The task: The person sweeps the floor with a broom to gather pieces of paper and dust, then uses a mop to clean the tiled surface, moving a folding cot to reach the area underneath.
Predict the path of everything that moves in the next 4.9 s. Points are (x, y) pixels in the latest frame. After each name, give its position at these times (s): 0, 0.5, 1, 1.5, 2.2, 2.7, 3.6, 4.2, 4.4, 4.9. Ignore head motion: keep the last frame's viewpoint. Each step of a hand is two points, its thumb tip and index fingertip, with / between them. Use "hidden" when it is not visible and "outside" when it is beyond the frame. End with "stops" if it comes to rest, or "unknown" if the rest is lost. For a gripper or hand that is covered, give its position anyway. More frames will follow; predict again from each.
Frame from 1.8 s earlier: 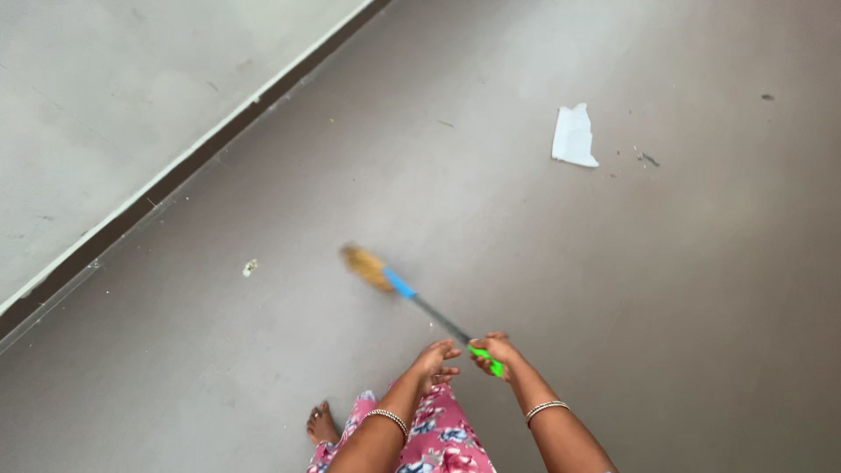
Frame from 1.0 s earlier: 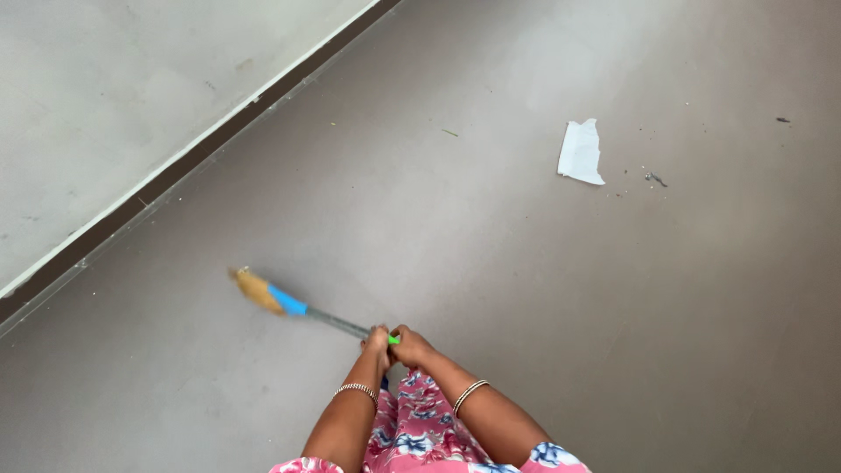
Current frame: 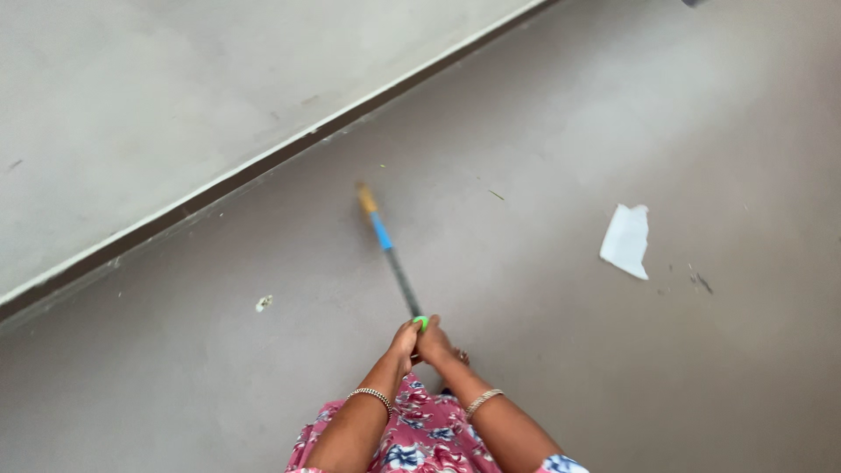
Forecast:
grass broom with blue collar and green grip: (393, 260) (368, 261) (518, 204) (341, 249) (444, 151) (320, 170) (416, 105) (392, 125) (394, 109) (468, 38)
left hand: (418, 320)/(424, 322) (436, 297)/(444, 306) (496, 263)/(496, 262) (409, 256)/(414, 262) (425, 192)/(428, 195) (372, 195)/(369, 206) (410, 152)/(413, 157) (430, 136)/(440, 150) (442, 123)/(451, 139) (466, 78)/(469, 87)
right hand: (417, 324)/(432, 322) (444, 276)/(440, 296) (508, 243)/(519, 246) (414, 266)/(421, 268) (454, 186)/(456, 196) (378, 211)/(389, 213) (451, 133)/(452, 138) (428, 144)/(432, 149) (439, 133)/(447, 129) (494, 65)/(495, 72)

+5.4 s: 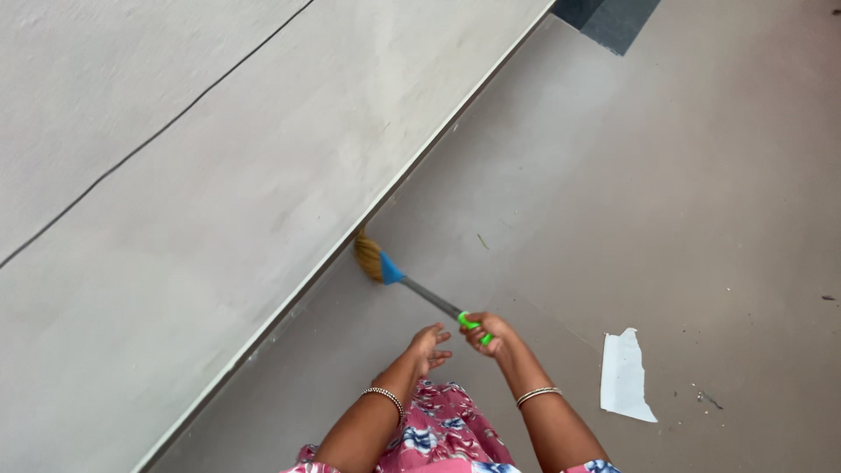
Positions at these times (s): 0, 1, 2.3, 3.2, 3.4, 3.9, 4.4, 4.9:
grass broom with blue collar and green grip: (414, 286) (477, 179) (445, 205) (443, 312) (490, 294) (529, 276) (470, 365) (541, 220)
left hand: (437, 322)/(442, 324) (475, 232)/(484, 250) (454, 236)/(451, 249) (442, 334)/(436, 343) (463, 319)/(453, 333) (484, 309)/(469, 310) (456, 298)/(452, 308) (503, 234)/(493, 243)
right hand: (465, 312)/(463, 319) (480, 232)/(477, 237) (445, 225)/(447, 228) (450, 356)/(455, 357) (438, 303)/(448, 307) (463, 280)/(472, 298) (453, 315)/(446, 311) (489, 236)/(487, 237)

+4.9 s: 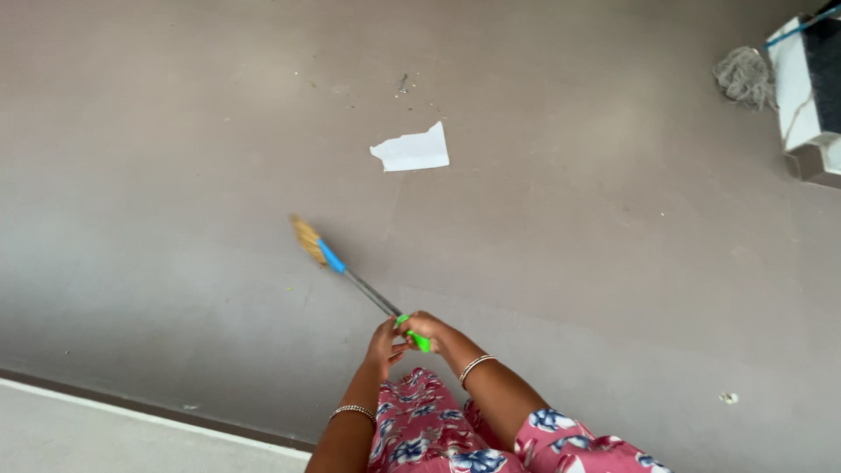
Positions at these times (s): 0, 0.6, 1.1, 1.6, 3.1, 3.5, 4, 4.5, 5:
grass broom with blue collar and green grip: (356, 280) (532, 265) (450, 226) (476, 171) (508, 82) (475, 98) (409, 57) (528, 35) (374, 46)
small grey twig scrap: (402, 83) (402, 83) (402, 83) (402, 83) (402, 83) (402, 83) (402, 83) (402, 83) (325, 6)
left hand: (392, 317)/(399, 321) (483, 308)/(486, 315) (454, 267)/(450, 266) (496, 233)/(492, 238) (481, 122)/(484, 131) (461, 111)/(457, 121) (451, 94)/(441, 105) (501, 63)/(502, 73) (420, 68)/(411, 84)
right hand: (398, 330)/(398, 331) (494, 292)/(499, 295) (459, 290)/(459, 294) (497, 237)/(509, 238) (483, 130)/(485, 133) (461, 144)/(477, 148) (449, 103)/(448, 107) (502, 69)/(509, 76) (408, 77)/(413, 81)

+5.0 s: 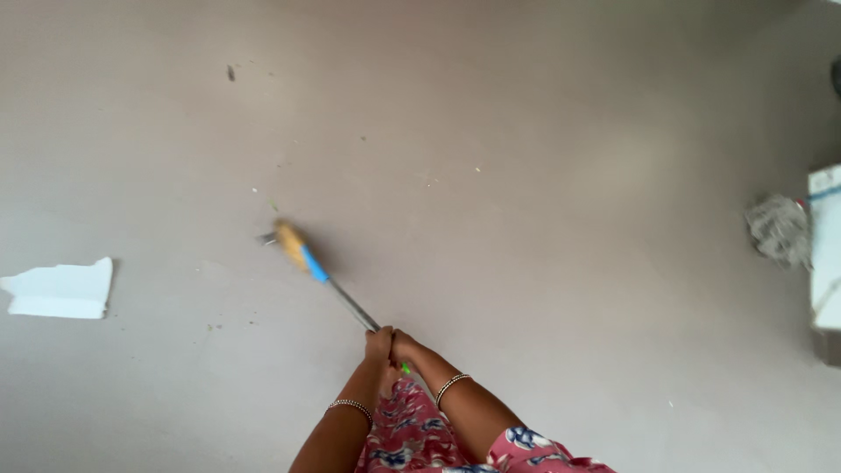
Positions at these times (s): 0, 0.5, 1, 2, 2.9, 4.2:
grass broom with blue collar and green grip: (335, 286) (418, 200) (508, 220) (495, 203) (239, 304) (293, 189)
small grey twig scrap: (268, 238) (70, 256) stops
left hand: (394, 327)/(382, 334) (433, 285)/(429, 289) (462, 275)/(463, 280) (455, 266)/(464, 277) (294, 308)/(312, 311) (345, 204)/(345, 213)
right hand: (376, 349)/(383, 340) (438, 282)/(436, 286) (479, 275)/(510, 268) (464, 265)/(482, 264) (320, 353)/(320, 327) (344, 212)/(354, 204)

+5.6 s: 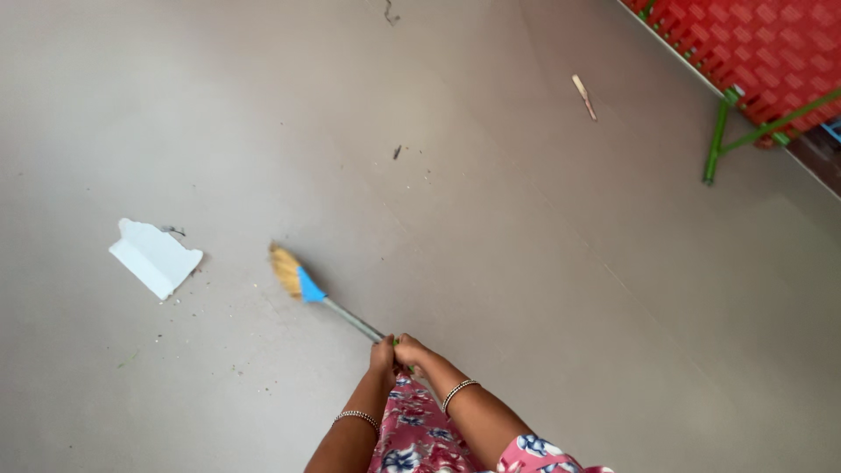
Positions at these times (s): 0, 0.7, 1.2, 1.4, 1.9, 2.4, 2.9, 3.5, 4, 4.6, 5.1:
grass broom with blue collar and green grip: (332, 305) (517, 211) (408, 197) (368, 183) (503, 140) (420, 137) (379, 85) (505, 73) (360, 71) outside (453, 11)
small bent black strip: (397, 152) (397, 152) (379, 122) (315, 126) (269, 174) stops
left hand: (391, 329)/(395, 338) (486, 260)/(490, 264) (438, 236)/(425, 243) (425, 196)/(414, 210) (491, 178)/(496, 185) (428, 166)/(427, 175) (422, 127)/(426, 135) (479, 90)/(477, 101) (407, 85)/(418, 95) (477, 28)/(479, 38) (447, 34)/(448, 48)
right hand: (382, 350)/(389, 349) (491, 251)/(501, 252) (426, 253)/(444, 242) (414, 209)/(415, 221) (488, 177)/(504, 179) (440, 200)/(446, 185) (419, 135)/(423, 136) (474, 105)/(500, 108) (408, 94)/(408, 100) (488, 33)/(471, 57) (455, 64)/(469, 46)

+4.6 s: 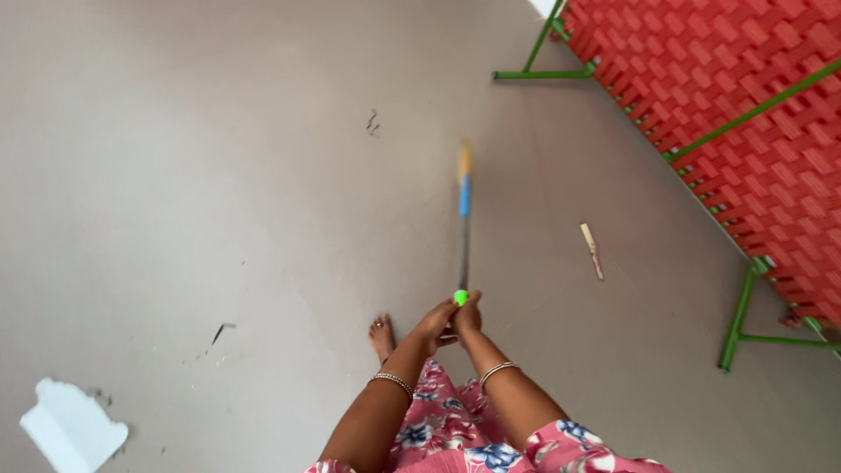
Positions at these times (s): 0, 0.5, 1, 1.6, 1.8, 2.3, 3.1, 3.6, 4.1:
grass broom with blue collar and green grip: (464, 230) (438, 225) (274, 237) (475, 118) (546, 123) (435, 140) (474, 60) (396, 87) (365, 43)
left hand: (455, 304)/(459, 301) (423, 274)/(425, 278) (326, 243)/(344, 248) (487, 186)/(483, 189) (513, 166)/(512, 170) (444, 164)/(435, 169) (464, 108)/(458, 117) (404, 106)/(394, 116) (417, 77)/(418, 84)
right hand: (472, 289)/(450, 302) (430, 306)/(453, 270) (359, 274)/(359, 254) (469, 191)/(479, 193) (511, 174)/(539, 167) (457, 200)/(460, 185) (471, 110)/(483, 109) (422, 145)/(425, 120) (422, 95)/(425, 89)

